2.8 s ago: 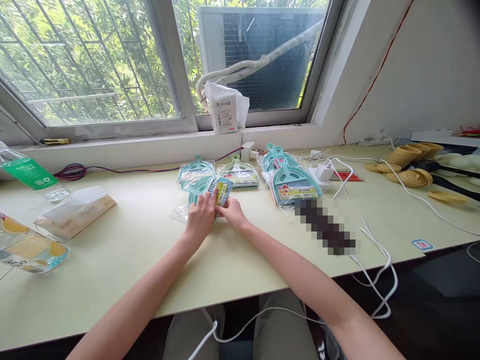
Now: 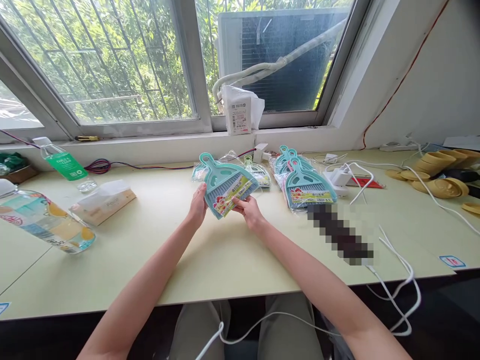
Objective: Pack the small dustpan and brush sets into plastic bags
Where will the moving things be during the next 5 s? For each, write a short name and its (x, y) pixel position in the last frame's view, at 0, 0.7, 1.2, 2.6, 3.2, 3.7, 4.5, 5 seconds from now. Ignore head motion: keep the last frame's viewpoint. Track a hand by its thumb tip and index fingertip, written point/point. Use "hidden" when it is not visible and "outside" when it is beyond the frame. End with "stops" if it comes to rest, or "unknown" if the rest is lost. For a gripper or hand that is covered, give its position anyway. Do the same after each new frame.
bagged teal dustpan and brush set: (227, 187) (241, 181) (240, 184) (233, 185) (230, 181) (251, 178) (245, 175) (247, 173)
left hand: (206, 183)/(212, 182) (232, 198)/(238, 193) (230, 199)/(226, 190) (223, 204)/(227, 198) (218, 193)/(215, 191) (209, 193)/(212, 195) (205, 200)/(209, 202) (200, 184)/(206, 173)
right hand: (231, 197)/(234, 195) (240, 193)/(244, 191) (240, 194)/(243, 192) (252, 186)/(253, 179) (248, 191)/(251, 185) (257, 186)/(266, 175) (253, 181)/(266, 175) (242, 194)/(235, 182)

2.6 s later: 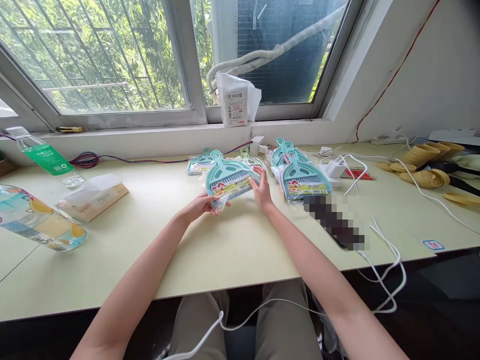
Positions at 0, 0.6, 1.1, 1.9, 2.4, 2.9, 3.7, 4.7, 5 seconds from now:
bagged teal dustpan and brush set: (229, 178) (227, 174) (248, 171) (242, 168) stops
teal dustpan: (199, 164) (199, 164) (199, 164) (199, 164) (199, 164) (192, 180) (216, 178) (199, 180) (211, 185)
small teal brush: (200, 165) (200, 165) (200, 165) (200, 165) (200, 165) (192, 181) (213, 177) (200, 178) (211, 183)
colorful label card: hidden hidden (205, 170) (205, 170) (205, 170) (196, 189) hidden (211, 188) (224, 195)
clear plastic bag: (198, 166) (198, 166) (198, 166) (198, 166) (198, 166) (193, 181) (212, 178) (199, 178) (210, 182)
left hand: (221, 197)/(224, 191) (215, 186)/(211, 185) (205, 186)/(208, 188) (201, 194)/(206, 196) (196, 177)/(201, 167) (178, 196)/(186, 200) unknown
right hand: (250, 179)/(250, 172) (245, 183)/(249, 178) (254, 178)/(263, 167) (250, 174)/(263, 168) (239, 187)/(232, 174) (221, 203)/(213, 186) (231, 187)/(219, 181) (221, 189)/(222, 185) (225, 188)/(234, 181)

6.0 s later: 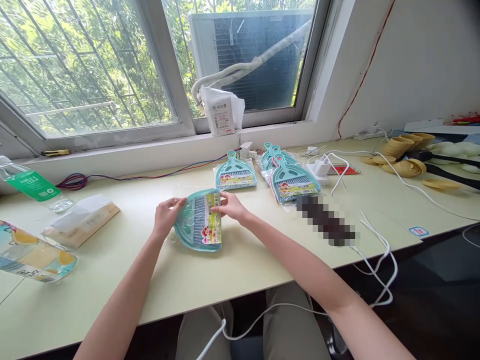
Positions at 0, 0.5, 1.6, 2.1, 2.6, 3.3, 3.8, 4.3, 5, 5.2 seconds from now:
teal dustpan: (197, 220) (212, 199) (214, 228) (215, 222) (207, 223) (199, 224) (202, 224) (202, 221) (199, 220) (198, 224)
small teal brush: (197, 218) (212, 197) (212, 226) (211, 222) (242, 193) (249, 218) (249, 218) (249, 220) (244, 216) (213, 212)
colorful label card: (212, 219) (225, 202) hidden (259, 220) stops
clear plastic bag: (187, 219) hidden (152, 210) stops
right hand: (209, 211)/(210, 199) (223, 192)/(230, 187) (215, 203)/(220, 204) (211, 207)/(216, 209) (237, 179)/(230, 193) unknown

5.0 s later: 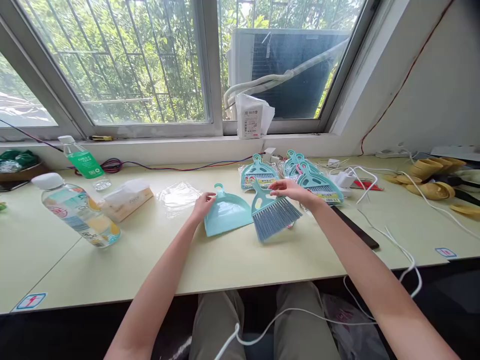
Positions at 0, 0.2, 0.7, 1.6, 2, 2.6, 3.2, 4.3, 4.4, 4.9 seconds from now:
teal dustpan: (227, 212) (227, 214) (240, 218) (239, 224) (241, 225) (244, 228) (231, 198) stops
small teal brush: (272, 212) (246, 204) (240, 216) (240, 220) (242, 221) (244, 225) (233, 197) (232, 197) (234, 194) (233, 194)
colorful label card: (291, 224) (291, 224) (291, 224) (291, 224) (291, 224) (291, 224) (282, 214) (261, 201) (253, 200) (254, 195)
left hand: (216, 197)/(217, 197) (223, 201)/(222, 206) (235, 200)/(235, 200) (240, 202)/(233, 204) (241, 203)/(233, 205) (243, 205)/(239, 207) (225, 198)/(223, 197) (226, 197)/(224, 196) (228, 197)/(225, 196) (231, 198)/(227, 192)
right hand: (268, 193)/(266, 190) (251, 191)/(249, 187) (243, 201)/(243, 191) (242, 205)/(238, 203) (243, 204)/(239, 205) (242, 205)/(241, 205) (266, 211)/(258, 201) (264, 191)/(266, 189) (261, 193)/(263, 189) (256, 193)/(259, 190)

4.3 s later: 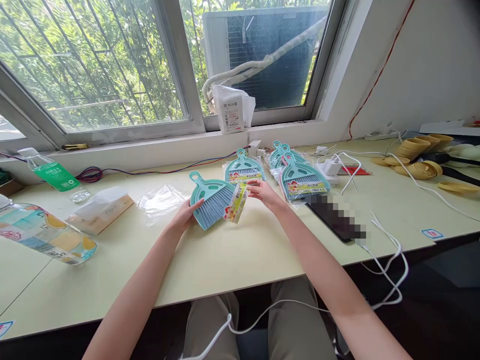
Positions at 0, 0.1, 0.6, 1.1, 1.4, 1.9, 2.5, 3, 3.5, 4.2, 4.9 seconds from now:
teal dustpan: (211, 200) (214, 199) (213, 198) (215, 197) (216, 198) (217, 193) (218, 196) (221, 200) (223, 199) (226, 198) (225, 190)
small teal brush: (211, 199) (213, 196) (212, 195) (214, 194) (215, 195) (216, 190) (217, 193) (220, 197) (222, 196) (225, 195) (224, 187)
colorful label card: (237, 202) (228, 202) (225, 197) (219, 206) (220, 207) (224, 200) (227, 201) (228, 203) (229, 202) (231, 200) (229, 195)
clear plastic bag: (161, 203) (161, 203) (161, 203) (161, 203) (161, 203) (161, 203) (162, 201) (179, 198) (174, 189) (187, 181) (197, 178)
left hand: (205, 200)/(205, 198) (207, 200)/(206, 197) (209, 200)/(208, 194) (206, 199)/(207, 195) (213, 209)/(210, 197) (213, 204)/(209, 193) (185, 198)/(175, 189) (191, 204)/(195, 202) (178, 203)/(184, 187) (190, 205)/(200, 185) (183, 189)/(175, 185)
right hand: (245, 189)/(248, 186) (242, 191)/(244, 187) (235, 192)/(239, 189) (234, 197)/(239, 194) (234, 194)/(238, 192) (225, 197)/(231, 191) (225, 200)/(232, 195) (228, 202)/(232, 196) (233, 202)/(234, 196) (234, 200)/(235, 196) (232, 196)/(233, 195)

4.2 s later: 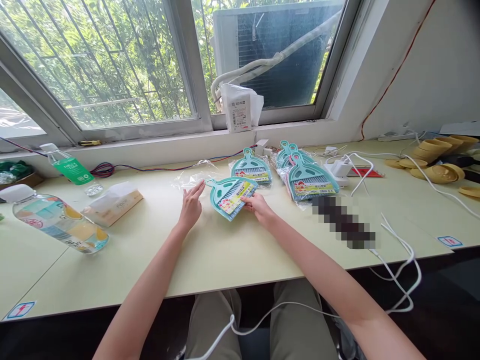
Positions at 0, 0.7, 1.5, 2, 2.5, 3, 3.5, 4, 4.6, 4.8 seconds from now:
teal dustpan: (232, 196) (231, 188) (228, 189) (230, 187) (228, 192) (227, 194) (228, 193) (219, 200) stops
small teal brush: (231, 193) (230, 185) (228, 186) (230, 184) (227, 188) (226, 190) (227, 189) (220, 195) stops
colorful label card: (237, 198) (235, 193) (234, 195) (235, 194) (234, 199) (232, 200) (234, 199) (230, 205) stops
clear plastic bag: (195, 178) (204, 175) (212, 181) (215, 179) (218, 184) (215, 185) (217, 184) (212, 195) (208, 199) (208, 200)
left hand: (197, 202)/(207, 182) (191, 186)/(183, 182) (217, 196)/(222, 193) (213, 191)/(188, 179) (221, 201)/(223, 195) (217, 201)/(218, 196) (217, 201)/(222, 201) (221, 204)/(226, 196) (222, 203)/(226, 191) (222, 203)/(225, 192)
right hand: (240, 198)/(241, 194) (238, 195)/(239, 193) (235, 196)/(235, 194) (237, 195)/(238, 194) (232, 196)/(235, 196) (230, 198)/(233, 197) (233, 198)/(235, 197) (227, 203)/(230, 201) stops

